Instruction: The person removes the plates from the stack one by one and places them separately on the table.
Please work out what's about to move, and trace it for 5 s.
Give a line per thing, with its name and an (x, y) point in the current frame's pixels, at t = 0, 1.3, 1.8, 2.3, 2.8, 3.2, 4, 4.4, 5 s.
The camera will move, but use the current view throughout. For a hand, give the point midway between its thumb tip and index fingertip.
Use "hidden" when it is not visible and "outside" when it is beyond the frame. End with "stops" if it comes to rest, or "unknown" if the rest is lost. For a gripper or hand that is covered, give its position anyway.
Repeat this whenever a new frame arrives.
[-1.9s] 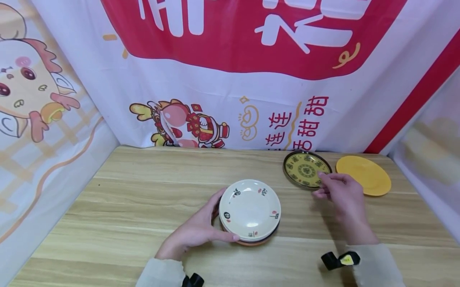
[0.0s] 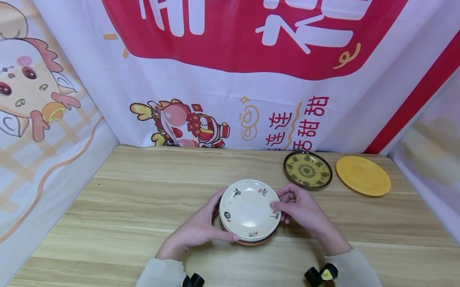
small cream floral plate: (250, 208) (250, 208) (251, 208) (252, 208) (256, 208) (256, 207) (257, 208) (257, 205) (260, 199)
right hand: (270, 200) (270, 202) (270, 201) (272, 201) (274, 197) (274, 196) (273, 195) (274, 194) (278, 191)

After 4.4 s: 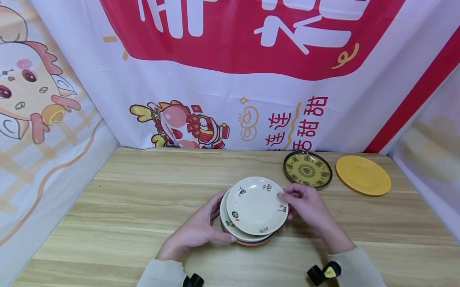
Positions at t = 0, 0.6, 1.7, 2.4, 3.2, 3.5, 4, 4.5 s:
small cream floral plate: (257, 206) (260, 199) (268, 188) (275, 179) (261, 165) (257, 166) (253, 165) (253, 166)
right hand: (274, 194) (278, 191) (287, 184) (292, 181) (275, 171) (271, 171) (268, 173) (267, 174)

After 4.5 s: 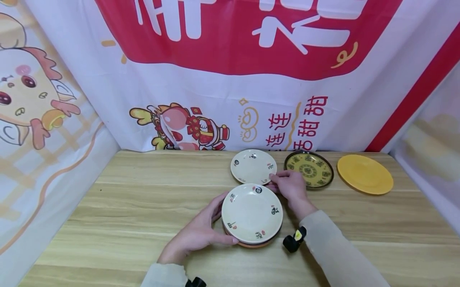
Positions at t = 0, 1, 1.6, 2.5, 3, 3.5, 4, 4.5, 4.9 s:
larger cream floral plate: (252, 214) (252, 214) (251, 214) (252, 214) (255, 214) (258, 214) (260, 213) stops
right hand: (268, 175) (274, 189) (272, 207) (273, 209) (274, 209) (276, 207) (279, 205) stops

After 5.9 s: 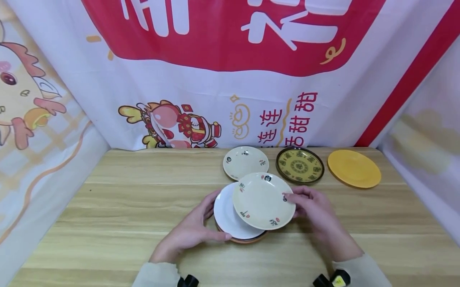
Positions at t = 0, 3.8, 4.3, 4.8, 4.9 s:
larger cream floral plate: (264, 201) hidden hidden (374, 223) (374, 223)

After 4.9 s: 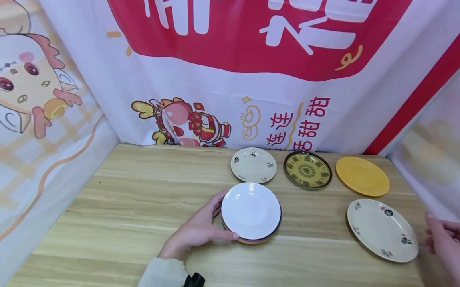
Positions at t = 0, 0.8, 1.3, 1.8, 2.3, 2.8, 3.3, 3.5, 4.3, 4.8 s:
plain white plate: (251, 210) (251, 210) (253, 212) (253, 212) (253, 212) (256, 213) (260, 214) (264, 214) (283, 209) (306, 211)
right hand: (422, 217) (297, 200) (274, 206) unknown

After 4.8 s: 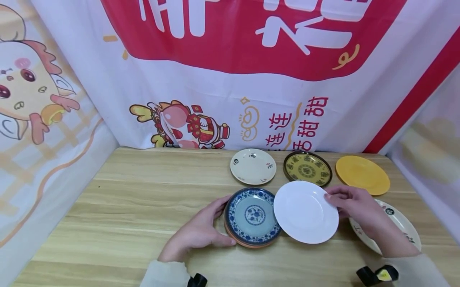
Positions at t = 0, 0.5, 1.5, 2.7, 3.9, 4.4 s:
plain white plate: (306, 212) (317, 218) stops
right hand: (320, 193) (327, 196) (325, 198) (326, 199) (273, 214) (270, 217)

